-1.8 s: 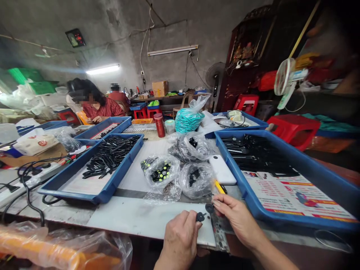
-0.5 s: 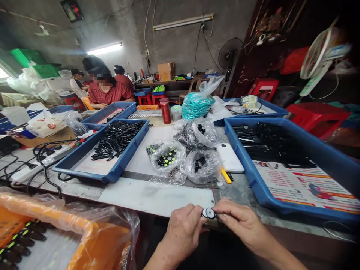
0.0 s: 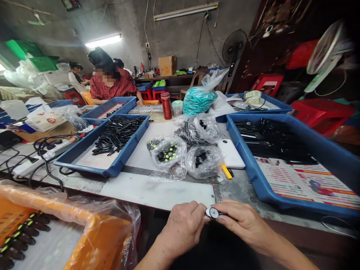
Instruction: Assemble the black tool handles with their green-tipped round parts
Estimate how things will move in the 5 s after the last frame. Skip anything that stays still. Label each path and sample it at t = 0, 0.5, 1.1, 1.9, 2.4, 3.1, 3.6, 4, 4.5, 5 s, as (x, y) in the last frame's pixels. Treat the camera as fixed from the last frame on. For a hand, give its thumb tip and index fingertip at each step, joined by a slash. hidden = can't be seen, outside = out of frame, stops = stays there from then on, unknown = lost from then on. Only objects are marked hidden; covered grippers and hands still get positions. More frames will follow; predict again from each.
black tool handle: (209, 212) (216, 220) (215, 214) (194, 191) stops
black round cover: (214, 213) (218, 222) (216, 215) hidden hidden hidden hidden hidden hidden hidden
left hand: (205, 217)/(205, 218) (213, 225)/(212, 227) (209, 217)/(209, 218) (188, 195)/(189, 195) (189, 196)/(189, 196) stops
right hand: (218, 217)/(210, 220) (222, 227)/(211, 228) (220, 218)/(210, 218) (215, 186)/(209, 184) (182, 169)/(177, 171) (179, 167)/(179, 172) (179, 167)/(178, 170) (178, 167)/(178, 171) (193, 182)/(201, 189) (199, 190)/(203, 196)

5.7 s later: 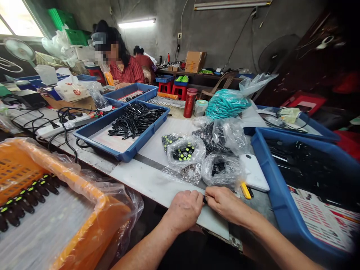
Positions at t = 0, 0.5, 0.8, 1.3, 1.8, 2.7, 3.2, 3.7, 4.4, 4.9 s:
black tool handle: (204, 199) (205, 200) (211, 204) (215, 209) (220, 209) (232, 218) (228, 221) (231, 221) (232, 223) (227, 220)
left hand: (200, 201)/(199, 204) (201, 203)/(199, 204) (207, 208)/(204, 211) (210, 212)/(206, 216) (211, 214)/(212, 215) (227, 217)/(224, 232) (226, 217)/(223, 225) (229, 218)/(225, 228) (229, 219)/(227, 225) (223, 215)/(220, 226)
right hand: (209, 195)/(212, 206) (207, 196)/(213, 208) (211, 200)/(219, 211) (215, 204)/(221, 218) (223, 203)/(226, 218) (236, 220)/(230, 226) (232, 223)/(226, 231) (238, 225)/(231, 233) (239, 226)/(231, 232) (230, 221)/(226, 231)

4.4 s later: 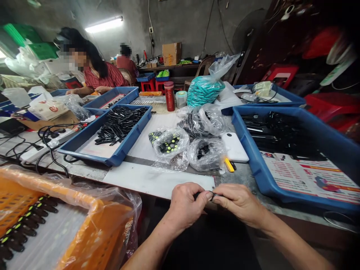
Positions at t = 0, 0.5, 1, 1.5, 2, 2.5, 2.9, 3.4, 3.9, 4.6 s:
black tool handle: (211, 196) (208, 195) (204, 191) (191, 182) (192, 183) (189, 182) (189, 178) (196, 178) (200, 180) (203, 180)
green-tipped round part: hidden hidden hidden hidden hidden (177, 143) (205, 168) (205, 180) stops
left hand: (209, 193)/(209, 199) (204, 192)/(204, 201) (199, 187)/(200, 196) (187, 180)/(189, 188) (188, 180)/(189, 188) (187, 182)/(189, 188) (186, 184)/(192, 186) (197, 185)/(196, 176) (202, 187)/(204, 178) (202, 186)/(205, 177)
right hand: (214, 196)/(214, 204) (210, 195)/(210, 204) (205, 189)/(206, 198) (189, 151)/(185, 152) (170, 149)/(169, 151) (177, 145)/(176, 145) (205, 171)/(203, 166) (205, 182)/(203, 179) stops

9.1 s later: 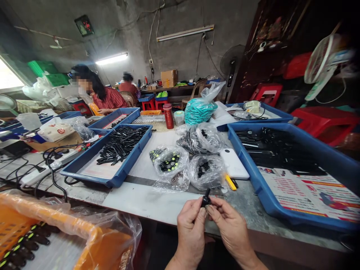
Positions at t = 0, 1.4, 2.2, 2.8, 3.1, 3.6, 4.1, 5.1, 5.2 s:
right hand: (207, 205)/(205, 200) (209, 205)/(205, 205) (208, 205)/(204, 202) (211, 208)/(207, 200) (213, 204)/(208, 211) (211, 209)/(203, 203) (212, 208)/(205, 204) (214, 205)/(208, 211) (212, 207)/(208, 209)

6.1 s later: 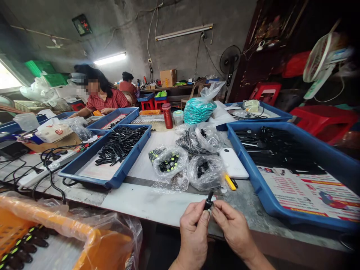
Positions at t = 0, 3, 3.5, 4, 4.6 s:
black tool handle: (208, 202) hidden hidden (182, 202) (192, 203)
green-tipped round part: (209, 205) hidden hidden (180, 193) (191, 195)

